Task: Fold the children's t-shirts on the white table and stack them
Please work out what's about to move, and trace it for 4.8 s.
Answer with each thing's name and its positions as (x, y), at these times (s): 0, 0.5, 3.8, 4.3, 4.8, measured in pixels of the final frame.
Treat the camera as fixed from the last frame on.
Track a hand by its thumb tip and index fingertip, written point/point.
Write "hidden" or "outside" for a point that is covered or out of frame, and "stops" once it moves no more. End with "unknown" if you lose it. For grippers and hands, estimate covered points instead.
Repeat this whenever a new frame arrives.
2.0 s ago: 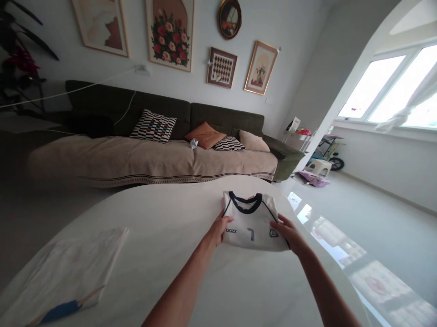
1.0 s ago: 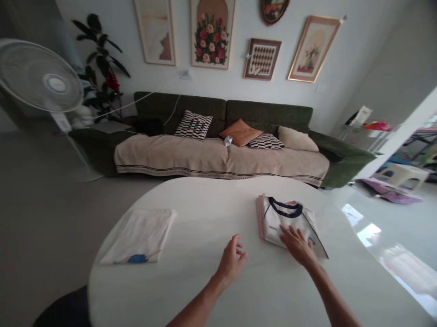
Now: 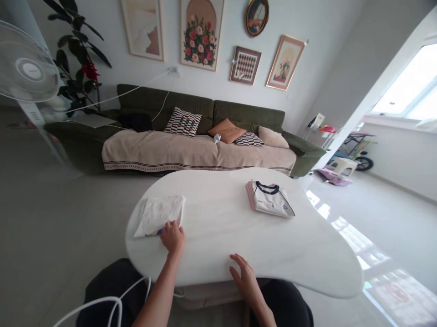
white t-shirt with cartoon print: (160, 216) (217, 253) (223, 256) (224, 258) (221, 254)
left hand: (178, 227)/(177, 223) (238, 299)/(243, 294) (219, 282)/(227, 276) (222, 283)/(230, 277) (230, 273)/(240, 267)
right hand: (233, 268)/(230, 257) (237, 247)/(239, 237) unknown

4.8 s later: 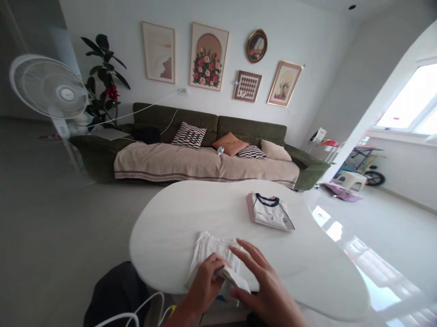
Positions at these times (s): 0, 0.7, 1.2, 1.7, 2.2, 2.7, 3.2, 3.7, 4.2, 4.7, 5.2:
white t-shirt with cartoon print: (217, 261) (249, 236) (252, 244) (223, 182) (217, 230) (214, 240) (212, 235) (215, 238) (215, 238) (215, 238) (219, 242)
left hand: (224, 277)/(233, 272) (213, 230)/(209, 234) (200, 185)/(195, 182) (180, 176)/(183, 173) (187, 261)/(194, 253) (199, 258)/(203, 247) (206, 254)/(206, 240) (206, 254)/(207, 240) (207, 253)/(207, 240) (209, 256)/(209, 245) (185, 209)/(178, 207)
right hand: (236, 281)/(232, 259) (310, 198)/(304, 196) (305, 179)/(304, 178) (279, 187)/(276, 182) (259, 260)/(253, 258) (253, 257)/(250, 258) (236, 223)/(234, 218) (249, 214)/(251, 221) (254, 212)/(257, 212) (221, 255)/(223, 243) (199, 283)/(198, 262)

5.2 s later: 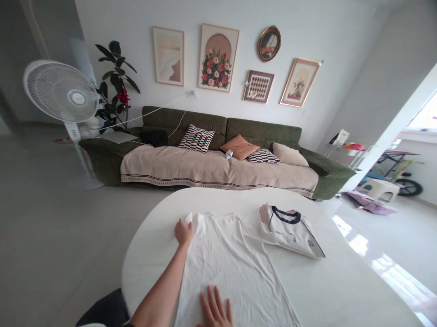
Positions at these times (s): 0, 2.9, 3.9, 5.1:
white t-shirt with cartoon print: (229, 268) (241, 269) (243, 268) (239, 266)
left hand: (189, 223)/(182, 220) (218, 231)/(216, 222) (209, 214)/(210, 216) (204, 215)/(206, 213)
right hand: (204, 325)/(203, 294) (205, 320)/(210, 290) (217, 301)/(213, 297) (237, 313)/(224, 295)

